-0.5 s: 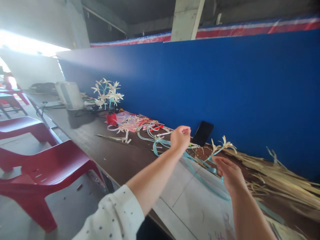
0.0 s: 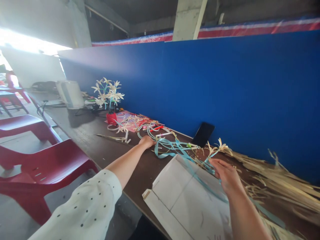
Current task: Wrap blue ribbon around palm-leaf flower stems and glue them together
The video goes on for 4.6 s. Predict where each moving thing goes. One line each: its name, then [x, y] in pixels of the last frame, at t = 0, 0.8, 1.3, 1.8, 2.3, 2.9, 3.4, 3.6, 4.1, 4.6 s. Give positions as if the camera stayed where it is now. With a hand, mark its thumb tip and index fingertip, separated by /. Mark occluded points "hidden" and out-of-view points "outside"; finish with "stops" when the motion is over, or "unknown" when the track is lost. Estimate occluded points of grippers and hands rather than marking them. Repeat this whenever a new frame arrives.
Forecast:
single small palm-leaf flower: [157, 139] [154, 120] [173, 126] [199, 145] [204, 147] stops
light blue ribbon: [202, 182] [204, 184] [206, 186] [208, 188] stops
left hand: [156, 145]/[154, 146] [154, 123]/[153, 124] [175, 130]/[173, 132] [203, 152]/[200, 153] [207, 154]/[204, 155] stops

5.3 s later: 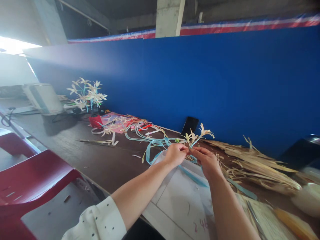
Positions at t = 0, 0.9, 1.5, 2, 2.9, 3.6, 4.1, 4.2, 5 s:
palm-leaf flower sprig with blue-wrapped stem: [197, 139] [194, 140] [193, 138] [193, 138] [192, 138] [191, 138] [189, 137] stops
left hand: [190, 150]/[190, 153] [188, 151]/[188, 154] [187, 150]/[188, 152] [185, 149]/[190, 150] [186, 148]/[187, 151] [186, 147]/[187, 150] [183, 145]/[184, 149] stops

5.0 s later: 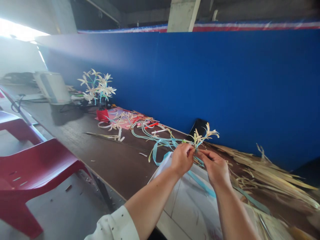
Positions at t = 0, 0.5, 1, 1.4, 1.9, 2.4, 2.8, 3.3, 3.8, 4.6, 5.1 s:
palm-leaf flower sprig with blue-wrapped stem: [202, 139] [198, 138] [194, 136] [197, 136] [195, 136] [192, 134] [190, 134] [190, 134] [193, 135] [199, 138] [199, 139]
light blue ribbon: [200, 182] [199, 181] [197, 180] [198, 180] [196, 179] [191, 175] [190, 173] [192, 177] [195, 184] stops
right hand: [199, 151]/[198, 150] [198, 152]/[196, 150] [198, 153]/[196, 149] [198, 153]/[196, 149] [195, 154]/[194, 148] [193, 155]/[193, 147] [189, 156]/[194, 146] [189, 158]/[194, 145] [193, 154]/[193, 147] [195, 154]/[197, 150] [196, 155]/[193, 147]

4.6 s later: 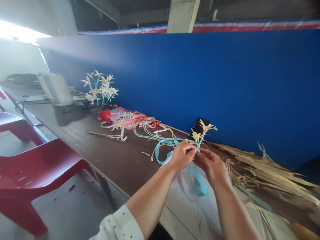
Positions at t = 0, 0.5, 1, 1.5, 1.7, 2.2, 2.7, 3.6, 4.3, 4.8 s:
palm-leaf flower sprig with blue-wrapped stem: [201, 137] [201, 138] [202, 138] [198, 138] [199, 137] [197, 138] [194, 138] [199, 137] [201, 138] [202, 138]

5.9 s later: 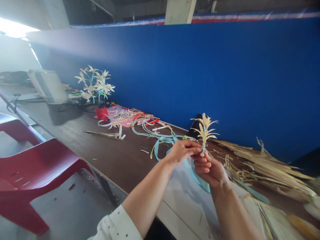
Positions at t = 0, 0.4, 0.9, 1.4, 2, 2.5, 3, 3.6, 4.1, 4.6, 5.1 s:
palm-leaf flower sprig with blue-wrapped stem: [205, 135] [204, 134] [204, 133] [206, 135] [216, 140] [217, 137] [215, 140] [210, 138] [197, 136] stops
light blue ribbon: [199, 180] [199, 180] [200, 176] [199, 177] [200, 184] [197, 179] [196, 183] [197, 183] [198, 175] [201, 172] [200, 172]
left hand: [204, 150]/[203, 148] [204, 149]/[203, 147] [200, 146]/[199, 147] [204, 149]/[202, 150] [209, 154]/[203, 154] [211, 151]/[205, 153] [211, 152]/[206, 155] [205, 151]/[204, 154] [198, 145]/[197, 147] stops
right hand: [204, 153]/[203, 155] [204, 152]/[203, 158] [201, 148]/[200, 150] [205, 148]/[203, 148] [213, 151]/[215, 156] [212, 147]/[214, 152] [212, 150]/[209, 150] [206, 150]/[206, 152] unknown

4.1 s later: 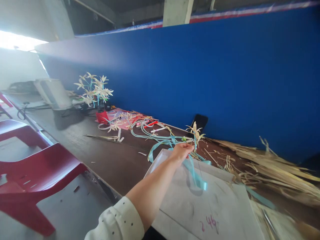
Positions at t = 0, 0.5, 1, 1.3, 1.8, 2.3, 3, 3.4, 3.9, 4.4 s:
palm-leaf flower sprig with blue-wrapped stem: [195, 137] [199, 135] [198, 136] [198, 137] [200, 137] [201, 140] [203, 139] [202, 138] [199, 136] [200, 138]
left hand: [196, 146]/[196, 149] [198, 146]/[197, 149] [197, 145]/[196, 149] [197, 146]/[197, 150] [199, 147]/[197, 151] [198, 151]/[197, 154] [201, 152]/[199, 154] [202, 152]/[199, 155] [199, 150]/[197, 153] [202, 151]/[197, 154]

